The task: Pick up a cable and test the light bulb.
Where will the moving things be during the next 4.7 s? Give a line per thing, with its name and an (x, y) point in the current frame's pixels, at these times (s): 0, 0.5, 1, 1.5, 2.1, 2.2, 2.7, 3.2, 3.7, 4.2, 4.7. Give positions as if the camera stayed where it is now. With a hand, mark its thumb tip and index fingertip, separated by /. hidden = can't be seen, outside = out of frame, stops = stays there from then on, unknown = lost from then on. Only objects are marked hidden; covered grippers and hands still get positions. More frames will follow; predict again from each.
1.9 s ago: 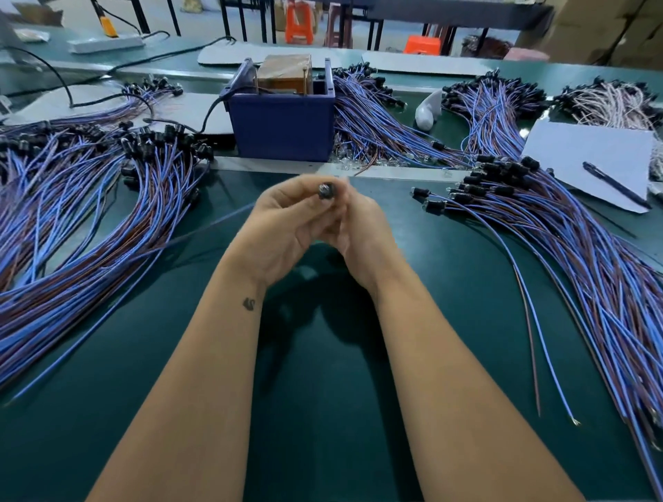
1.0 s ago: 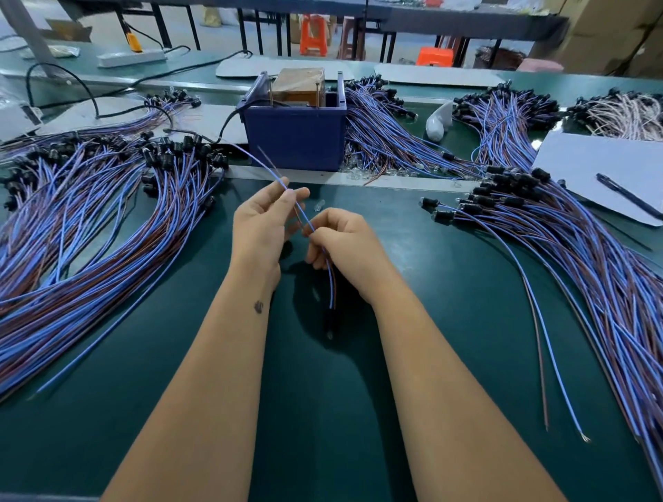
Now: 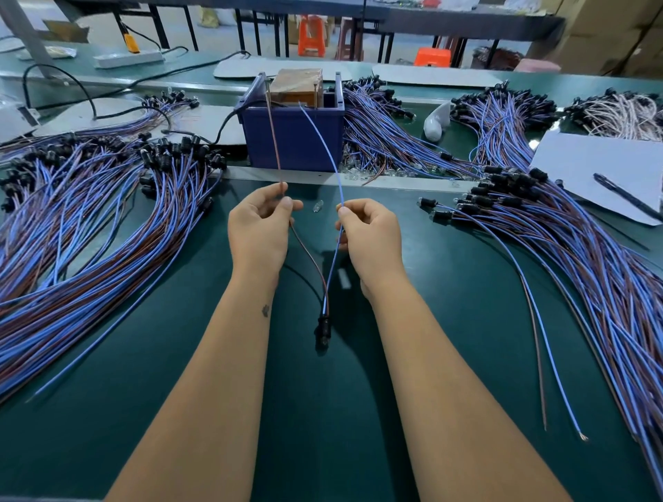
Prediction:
blue and brown cable with bulb socket: (341, 219) (347, 221) (356, 221) (351, 219) (339, 225) (345, 213) (363, 206) (343, 204) (340, 205) (341, 206) (312, 219)
left hand: (284, 198)/(285, 184) (282, 199)/(283, 188) (284, 201)/(285, 190) (286, 201)/(286, 190) (289, 201)/(291, 192) (286, 199)/(291, 192) (271, 195)/(277, 187) (266, 194)/(273, 185) (270, 195)/(277, 187) (264, 195)/(271, 185) (310, 202)/(322, 198)
right hand: (342, 210)/(336, 211) (353, 210)/(347, 212) (361, 208)/(354, 209) (355, 203)/(349, 205) (342, 220)/(327, 209) (348, 219)/(338, 206) (364, 191)/(350, 184) (345, 188)/(334, 180) (338, 188)/(328, 179) (341, 188)/(331, 180) (317, 199)/(309, 202)

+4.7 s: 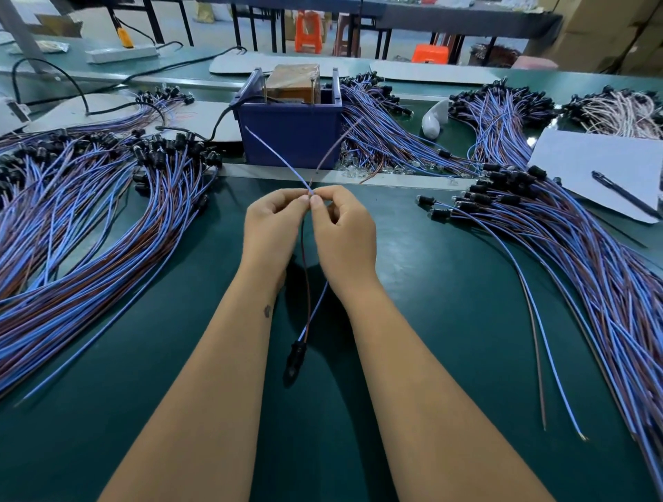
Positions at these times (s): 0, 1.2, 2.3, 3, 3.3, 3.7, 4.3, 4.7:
blue and brown cable with bulb socket: (309, 217) (342, 212) hidden hidden hidden hidden hidden hidden
blue and brown cable with bulb socket: hidden hidden hidden hidden hidden (201, 241) (244, 207) (272, 186)
left hand: (307, 200)/(319, 195) (340, 205)/(346, 211) (274, 219)/(286, 200) (240, 224)/(217, 208) (234, 225)/(203, 208) (256, 199)/(258, 199) (295, 189)/(312, 197) (278, 180)/(310, 192)
right hand: (314, 197)/(306, 200) (406, 178)/(400, 169) (374, 204)/(371, 198) (307, 227)/(294, 230) (307, 227)/(293, 235) (313, 220)/(295, 221) (313, 207)/(318, 198) (284, 256)/(291, 247)

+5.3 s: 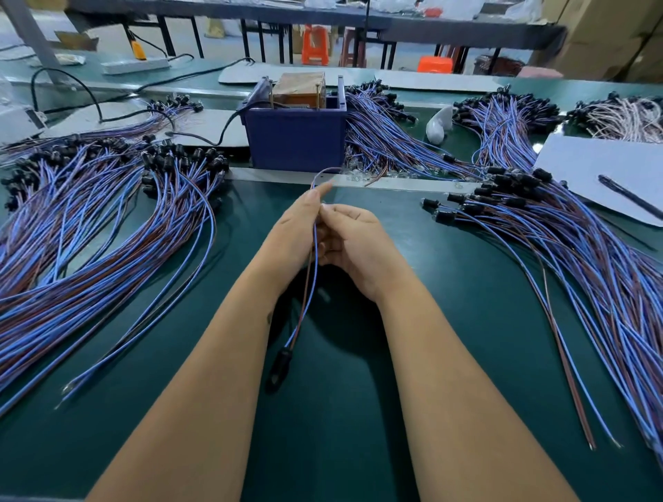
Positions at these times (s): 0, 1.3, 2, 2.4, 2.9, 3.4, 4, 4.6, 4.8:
blue and brown cable with bulb socket: (315, 228) (361, 206) (350, 208) (352, 209) (349, 207) (345, 208) (316, 215) (307, 180) (348, 224)
left hand: (312, 191)/(336, 185) (261, 197)/(277, 191) (265, 194)/(279, 187) (266, 194)/(281, 187) (269, 196)/(283, 187) (270, 195)/(285, 187) (315, 199)/(328, 198) (299, 183)/(302, 183) (354, 231)/(358, 224)
right hand: (317, 208)/(309, 224) (358, 206)/(356, 192) (349, 210)/(342, 194) (350, 208)/(345, 197) (349, 210)/(343, 194) (346, 210)/(340, 192) (317, 212)/(309, 210) (369, 188)/(363, 188) (412, 186)/(395, 182)

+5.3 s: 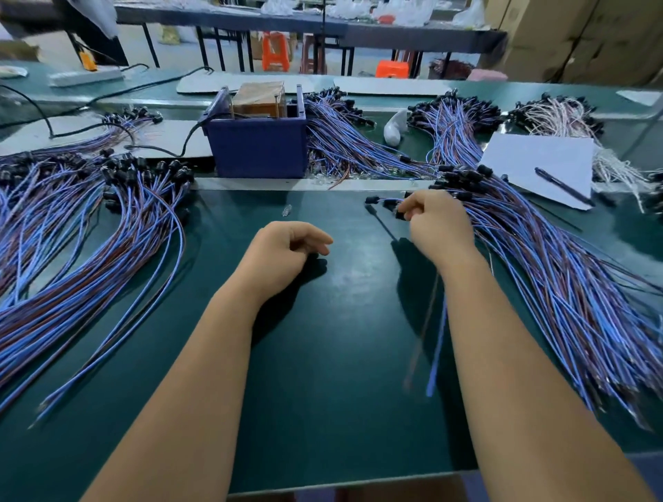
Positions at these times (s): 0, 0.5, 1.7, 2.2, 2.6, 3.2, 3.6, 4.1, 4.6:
blue and brown cable with bulb socket: hidden hidden (188, 244) (200, 245) (212, 219) (209, 201) (264, 197) (278, 215) (283, 222)
blue and brown cable with bulb socket: hidden hidden (181, 246) (173, 242) (159, 251) stops
left hand: (290, 252)/(328, 243) (279, 228)/(293, 212) (234, 203)/(239, 202) (254, 202)/(232, 173) (258, 197)/(285, 217) (209, 193)/(226, 190) (270, 196)/(285, 202) (272, 207)/(290, 207) (284, 208)/(303, 204)
right hand: (424, 215)/(397, 210) (341, 209)/(338, 203) (277, 224)/(270, 215) (308, 204)/(300, 201) (311, 183)/(301, 182) (247, 246)/(257, 273) (286, 206)/(275, 219) (286, 213)/(272, 226) (288, 213)/(284, 224)

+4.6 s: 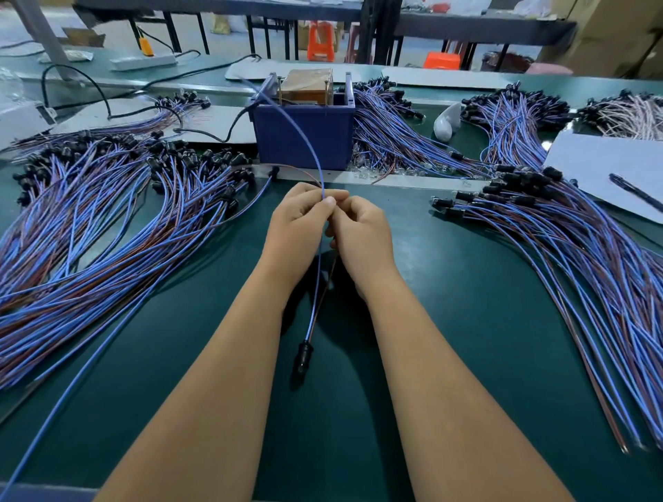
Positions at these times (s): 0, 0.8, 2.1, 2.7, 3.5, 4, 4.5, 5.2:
blue and brown cable with bulb socket: (323, 215) (281, 209) (248, 199) (257, 199) (269, 200) stops
left hand: (325, 201)/(345, 197) (274, 205)/(289, 191) (245, 192)/(250, 185) (251, 189)/(258, 183) (265, 190)/(270, 181) (268, 191)/(274, 182) stops
right hand: (329, 206)/(323, 218) (371, 201)/(363, 194) (353, 199)/(350, 198) (353, 195)/(352, 190) stops

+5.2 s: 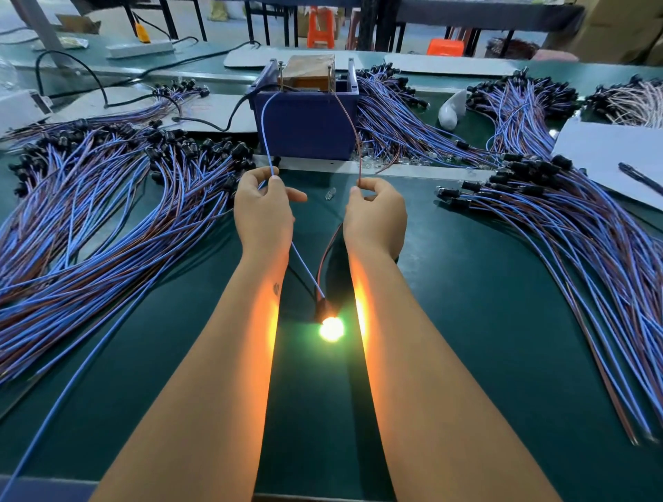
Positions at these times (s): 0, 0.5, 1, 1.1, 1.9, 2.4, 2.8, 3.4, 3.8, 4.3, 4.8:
blue and brown cable with bulb socket: (275, 188) (310, 205) (304, 196) (294, 181) (394, 251) (532, 266) hidden hidden hidden hidden hidden
blue and brown cable with bulb socket: (199, 228) (199, 228) (199, 228) (199, 228) (199, 228) (199, 228) (199, 228) (205, 233) (213, 233) (272, 186) (360, 195)
left hand: (270, 179)/(278, 167) (308, 183)/(316, 189) (287, 174)/(290, 185) (273, 164)/(276, 171) (403, 257)/(416, 257) (397, 259)/(419, 256) (394, 247)/(418, 247) (279, 212)/(263, 190) (270, 199)/(271, 201) (319, 188)/(334, 207) (364, 225)/(371, 249)
right hand: (362, 185)/(358, 178) (349, 190)/(345, 186) (309, 213)/(317, 228) (304, 219)/(313, 233) (421, 205)/(406, 191) (510, 209)/(480, 204) (480, 208)/(494, 197) (357, 211)/(344, 212) (357, 212)/(343, 207) (355, 181)/(325, 191) (350, 189)/(338, 182)

